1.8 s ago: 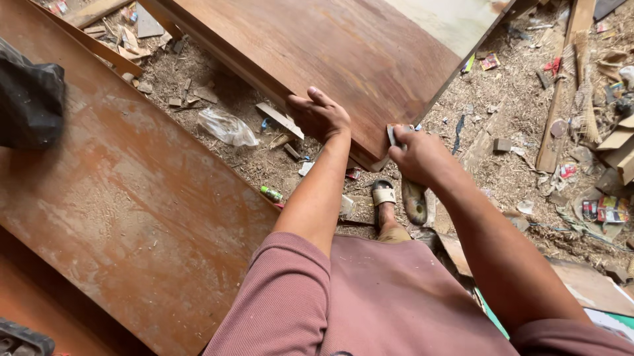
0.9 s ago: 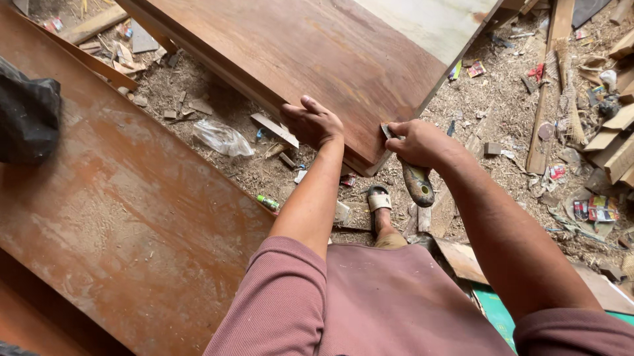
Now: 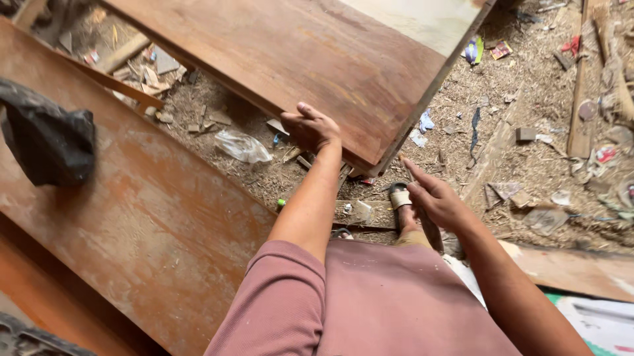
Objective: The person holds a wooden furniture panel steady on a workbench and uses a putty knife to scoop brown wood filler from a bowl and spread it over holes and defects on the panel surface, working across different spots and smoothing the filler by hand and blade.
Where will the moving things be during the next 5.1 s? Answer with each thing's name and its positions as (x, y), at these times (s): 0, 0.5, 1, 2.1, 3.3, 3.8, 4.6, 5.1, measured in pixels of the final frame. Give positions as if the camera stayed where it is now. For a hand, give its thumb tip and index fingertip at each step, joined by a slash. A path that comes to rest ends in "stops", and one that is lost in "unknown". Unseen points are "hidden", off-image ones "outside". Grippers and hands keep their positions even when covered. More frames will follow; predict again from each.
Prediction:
putty knife: (426, 216) (409, 192) (427, 165) (424, 127) (417, 170) (428, 145) stops
left hand: (294, 95)/(273, 107) (272, 106)/(258, 120) (258, 100)/(254, 116) (254, 126)/(237, 137) (256, 122)/(238, 133) (253, 119)/(238, 129) (254, 113)/(236, 126) (253, 118)/(238, 130)
right hand: (407, 187)/(401, 160) (390, 175)/(379, 158) (418, 131)/(407, 113) (411, 100)/(404, 114) (406, 137)/(401, 118) (426, 117)/(417, 103) (422, 112)/(424, 84) (427, 115)/(416, 99)

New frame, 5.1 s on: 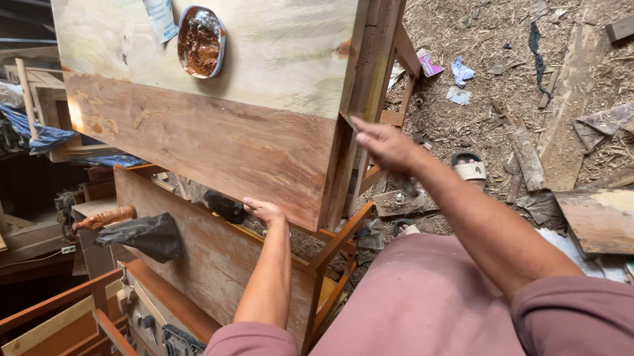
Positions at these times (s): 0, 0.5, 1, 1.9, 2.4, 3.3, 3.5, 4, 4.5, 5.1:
putty knife: (382, 161) (352, 196) (373, 197) (385, 171) (401, 147) (418, 109) (404, 118) (364, 118) (366, 126) (389, 129)
left hand: (237, 194)/(240, 196) (237, 193)/(239, 194) (239, 192)/(241, 194) (238, 194)/(238, 199) (242, 192)/(248, 195) (241, 198)/(242, 204) (239, 202)/(240, 209) (238, 197)/(239, 206) (239, 196)/(239, 203) (236, 194)/(239, 200)
right hand: (366, 136)/(360, 116) (340, 175)/(344, 148) (351, 173)/(347, 152) (362, 158)/(356, 141) (383, 125)/(376, 106) (400, 80)/(379, 85) (390, 92)/(379, 74) (357, 98)/(368, 70) (357, 97)/(362, 62) (370, 100)/(370, 64)

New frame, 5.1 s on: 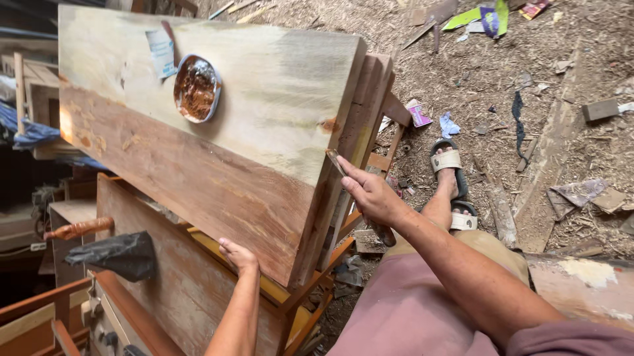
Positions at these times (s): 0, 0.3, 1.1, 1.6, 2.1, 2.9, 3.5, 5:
putty knife: (363, 200) (361, 182) (392, 174) (419, 169) (422, 109) (393, 144) (588, 26) outside
left hand: (213, 232)/(216, 233) (217, 234)/(220, 236) (215, 230)/(216, 233) (225, 232)/(231, 237) (225, 241)/(230, 245) (282, 231)/(261, 227) (424, 193)/(399, 191) unknown
right hand: (348, 169)/(351, 138) (345, 162)/(345, 137) (373, 152)/(363, 133) (397, 153)/(395, 157) (375, 119)/(389, 117) (373, 153)/(376, 153) (499, 33)/(518, 35) outside

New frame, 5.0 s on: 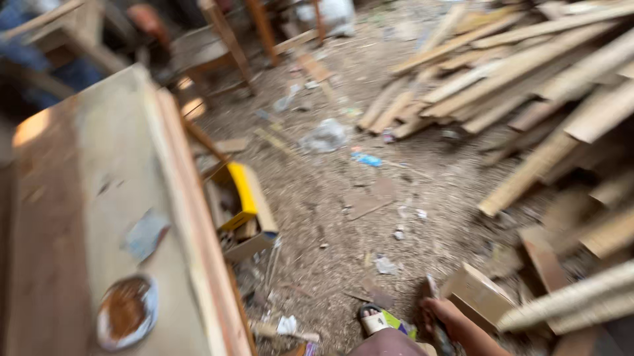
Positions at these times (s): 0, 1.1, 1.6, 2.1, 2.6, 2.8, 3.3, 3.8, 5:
putty knife: (437, 316) (338, 231) (283, 188) (293, 180) (246, 158) (228, 174) (225, 184) (223, 206) (205, 243)
bowl of brown wood filler: (127, 312) (127, 312) (127, 312) (127, 312) (127, 312) (127, 312) (127, 312) (127, 312) (143, 305)
right hand: (410, 297)/(417, 310) (318, 239)/(320, 242) (281, 212)/(280, 209) (267, 186)/(268, 185) (228, 142)/(222, 154) (211, 162)/(214, 174) (210, 174)/(209, 187) (204, 207)/(201, 213) (179, 242)/(194, 252)

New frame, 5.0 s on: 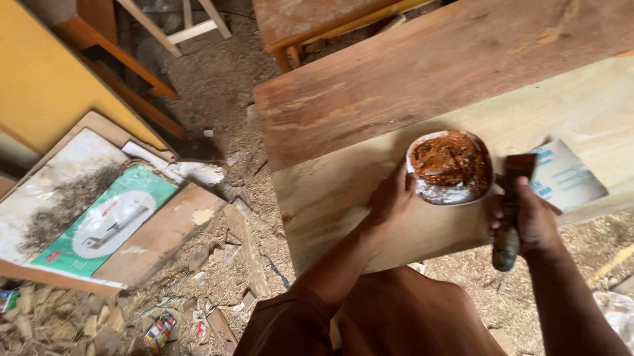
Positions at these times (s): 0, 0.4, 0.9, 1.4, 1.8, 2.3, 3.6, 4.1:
putty knife: (511, 210) (500, 243) (478, 238) (509, 245) (518, 264) (562, 232) (612, 348) outside
bowl of brown wood filler: (450, 167) (432, 194) (400, 217) (406, 219) (405, 220) (360, 210) (374, 199) (374, 199)
sandpaper piece with blue print: (565, 176) (565, 176) (565, 176) (565, 176) (565, 176) (551, 180) (467, 156) (467, 156)
left hand: (413, 176)/(409, 151) (396, 202)/(393, 169) (380, 241)/(375, 225) (384, 245)/(375, 227) (374, 238)/(372, 224) (325, 225)/(326, 213) (557, 238)/(580, 195) outside
right hand: (522, 179)/(496, 188) (514, 204)/(483, 228) (478, 202)/(459, 226) (513, 215)/(483, 214) (538, 236)/(497, 228) (544, 232)/(568, 220) (626, 327)/(595, 318) outside/(626, 350)

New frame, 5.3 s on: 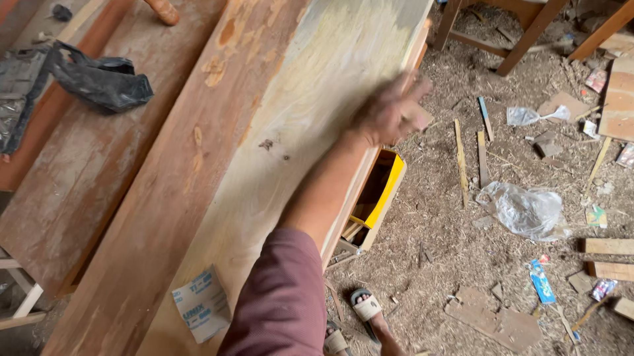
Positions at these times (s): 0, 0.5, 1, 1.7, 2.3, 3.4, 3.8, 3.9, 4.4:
putty knife: hidden hidden (559, 312) (395, 305) (332, 351) outside outside outside outside
left hand: (380, 94)/(366, 63) (490, 146)/(496, 116) (457, 334)/(471, 311) outside outside outside outside stops

